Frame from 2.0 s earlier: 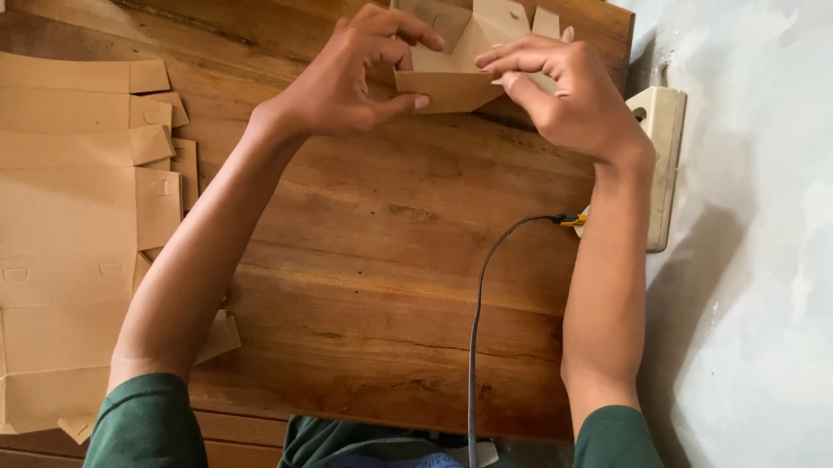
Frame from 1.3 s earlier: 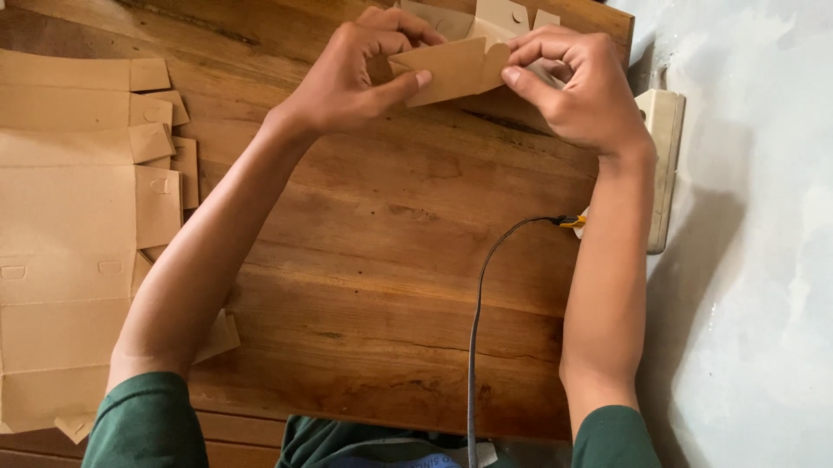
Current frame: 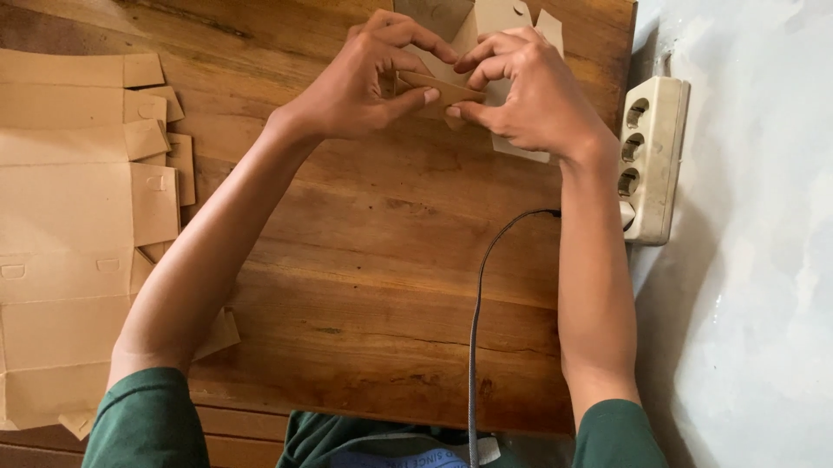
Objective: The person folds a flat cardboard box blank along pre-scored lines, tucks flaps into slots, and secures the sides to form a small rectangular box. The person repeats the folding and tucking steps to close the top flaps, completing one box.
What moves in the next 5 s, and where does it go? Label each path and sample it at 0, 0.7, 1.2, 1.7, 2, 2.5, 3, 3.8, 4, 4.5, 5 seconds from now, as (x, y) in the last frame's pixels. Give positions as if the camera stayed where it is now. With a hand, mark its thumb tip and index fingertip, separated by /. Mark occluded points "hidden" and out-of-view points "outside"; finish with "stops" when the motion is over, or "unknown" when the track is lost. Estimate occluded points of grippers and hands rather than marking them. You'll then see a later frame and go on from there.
small brown cardboard box: (475, 72) (467, 70) (464, 71) (467, 77) (468, 74) (467, 82) (464, 82) (465, 86) (457, 101) (459, 100) (461, 116)
left hand: (439, 98)/(420, 111) (434, 100)/(435, 104) (433, 112)/(424, 121) (435, 114)/(430, 101) (437, 121)/(441, 115) (437, 120)/(444, 107) (432, 112)/(443, 110) (441, 110)/(433, 105) (407, 123)/(413, 122) (392, 110)/(421, 127) (437, 153)/(435, 153)
right hand: (448, 119)/(466, 111) (447, 126)/(469, 113) (443, 126)/(462, 124) (451, 126)/(464, 120) (451, 131)/(460, 127) (456, 137)/(449, 128) (449, 137)/(462, 129) (481, 100)/(474, 108) (469, 148)/(463, 141) (465, 122)/(464, 112) (506, 78)/(500, 62)

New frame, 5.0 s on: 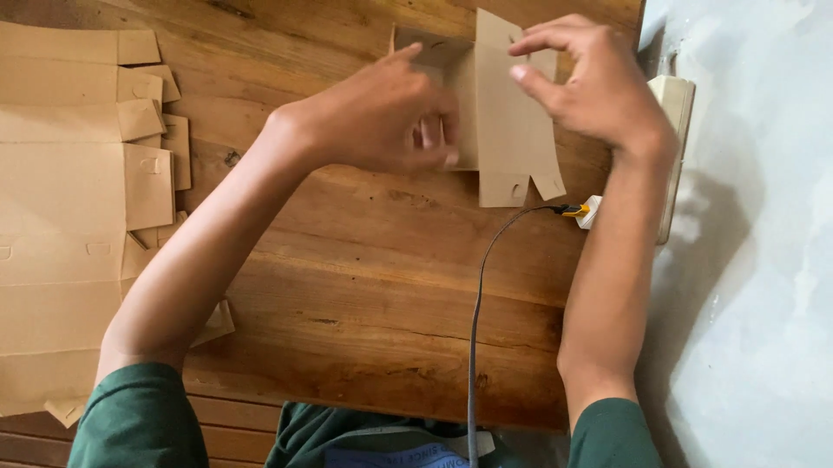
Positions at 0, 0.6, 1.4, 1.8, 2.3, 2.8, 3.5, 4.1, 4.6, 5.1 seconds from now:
small brown cardboard box: (471, 107) (452, 129) (433, 146) (430, 152) (417, 158) (419, 133) (405, 65) (424, 54) (438, 49) (445, 49)
left hand: (445, 144)/(444, 143) (401, 75)/(426, 24) (390, 76)/(409, 40) (391, 88)/(402, 45) (365, 69)/(380, 67) (355, 56)/(372, 43) (289, 19)/(299, 7) (305, 27)/(313, 13) (336, 41)/(349, 29) (491, 11)/(480, 85)
right hand: (518, 70)/(512, 52) (425, 67)/(432, 63) (427, 75)/(415, 66) (422, 84)/(412, 83) (417, 86)/(400, 76) (428, 59)/(420, 58) (524, 61)/(530, 64) (533, 50)/(539, 5) outside (518, 50)/(501, 30)

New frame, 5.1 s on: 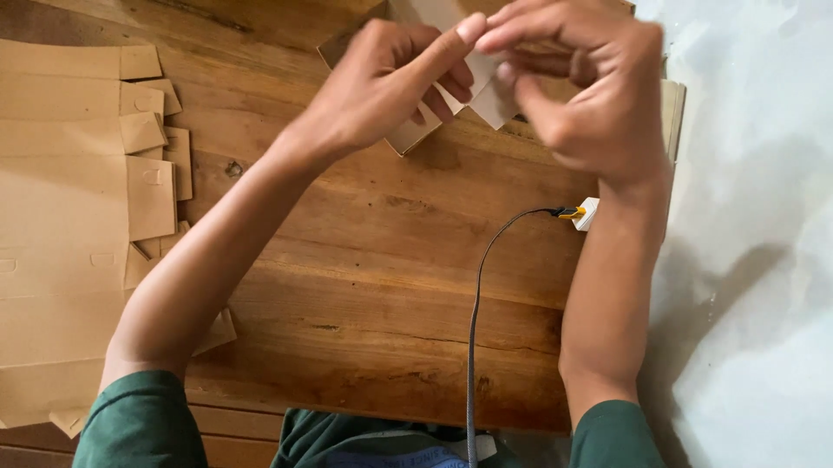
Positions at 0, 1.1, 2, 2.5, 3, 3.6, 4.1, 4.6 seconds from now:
small brown cardboard box: (436, 58) (431, 56) (426, 54) (415, 58) (422, 54) (432, 31) (423, 36) (409, 30)
left hand: (476, 23)/(469, 93) (463, 129)/(458, 109) (511, 97)/(506, 74) (493, 84)/(495, 79) (485, 80)/(482, 58) (481, 56)/(478, 62) (488, 82)/(492, 66) (483, 71)/(482, 53)
right hand: (504, 59)/(488, 41) (535, 48)/(554, 25) (533, 71)/(528, 68) (576, 10)/outside (517, 68)/(520, 49) (534, 45)/(537, 49) (494, 67)/(500, 70) (503, 48)/(505, 53)

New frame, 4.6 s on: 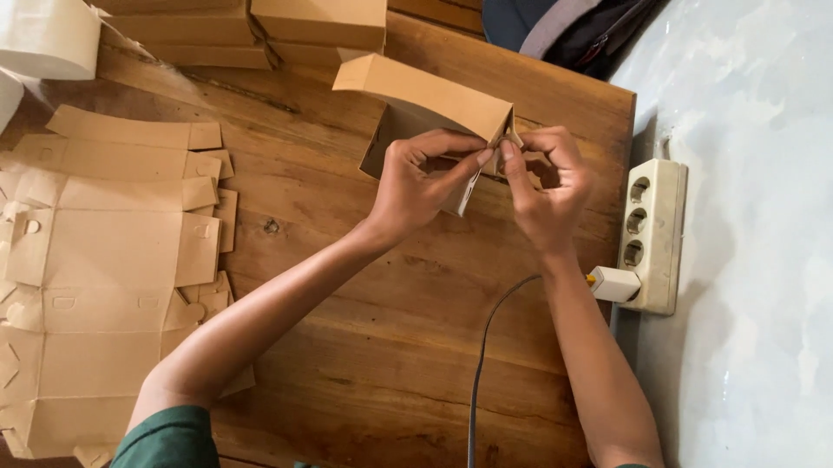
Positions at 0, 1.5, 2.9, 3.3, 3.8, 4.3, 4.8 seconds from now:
right hand: (508, 140)/(510, 143) (505, 152)/(511, 158) (513, 149)/(513, 156) (512, 149)/(513, 155) (503, 149)/(508, 152) (500, 150)/(509, 148) (497, 157)/(504, 151)

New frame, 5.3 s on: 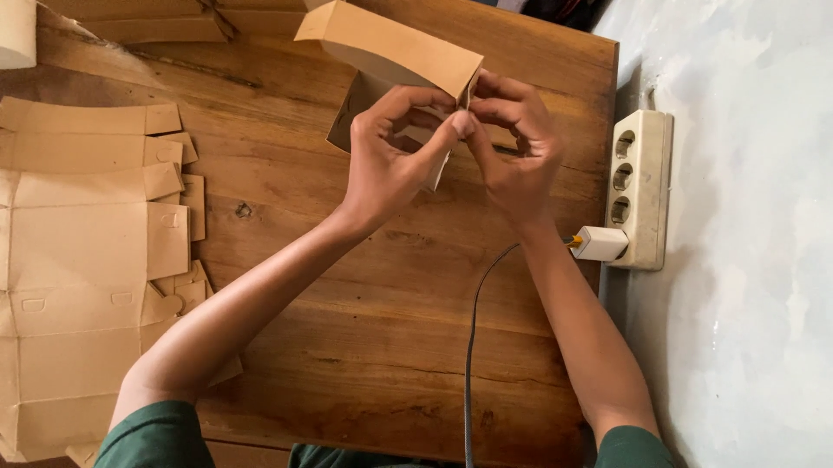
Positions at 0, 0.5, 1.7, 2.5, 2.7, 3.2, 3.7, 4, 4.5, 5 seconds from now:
small brown cardboard box: (401, 81) (412, 88) (443, 94) (452, 84) (460, 78) (482, 96) (480, 87) (477, 94) (480, 97) (486, 96)
left hand: (464, 119)/(455, 111) (463, 127)/(454, 119) (458, 111)/(447, 74) (377, 53)/(357, 43) (386, 61)/(372, 54) (417, 90)/(419, 84) (434, 97)/(442, 87) (432, 101)/(436, 96) (428, 98)/(433, 94) (436, 97)/(437, 86)
right hand: (464, 117)/(469, 107) (455, 131)/(499, 88) (496, 115)/(546, 63) (467, 113)/(460, 99) (428, 76)/(420, 86) (475, 83)/(470, 101) (455, 99)/(459, 95) (449, 103)/(451, 93) (445, 101)/(447, 99) (442, 109)/(439, 101)

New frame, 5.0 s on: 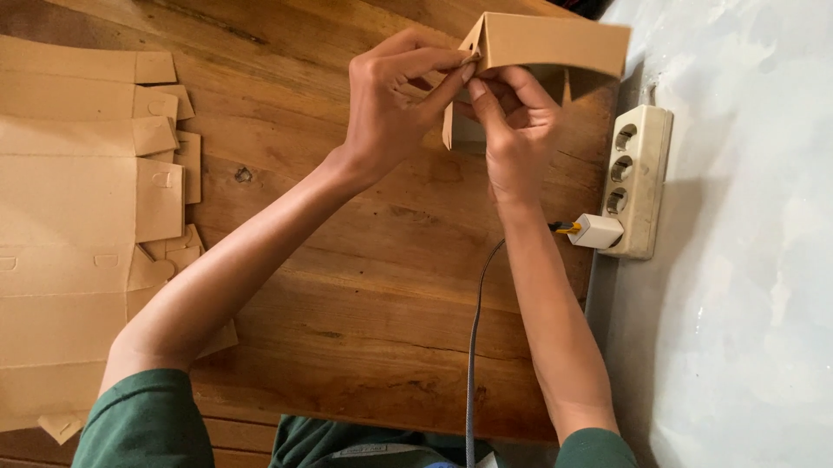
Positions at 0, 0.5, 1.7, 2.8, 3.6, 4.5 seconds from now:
small brown cardboard box: (523, 72) (529, 70) (451, 72) (490, 59) (466, 67) (468, 67)
left hand: (472, 68)/(476, 56) (470, 69)/(473, 59) outside/(380, 12) (459, 148)/(412, 11) (461, 130)/(448, 44) (440, 125)/(460, 50)
right hand: (475, 81)/(473, 72) (486, 82)/(483, 69) (532, 76)/(550, 24) (563, 51)/(584, 23) (465, 99)/(495, 71) (445, 124)/(472, 52)

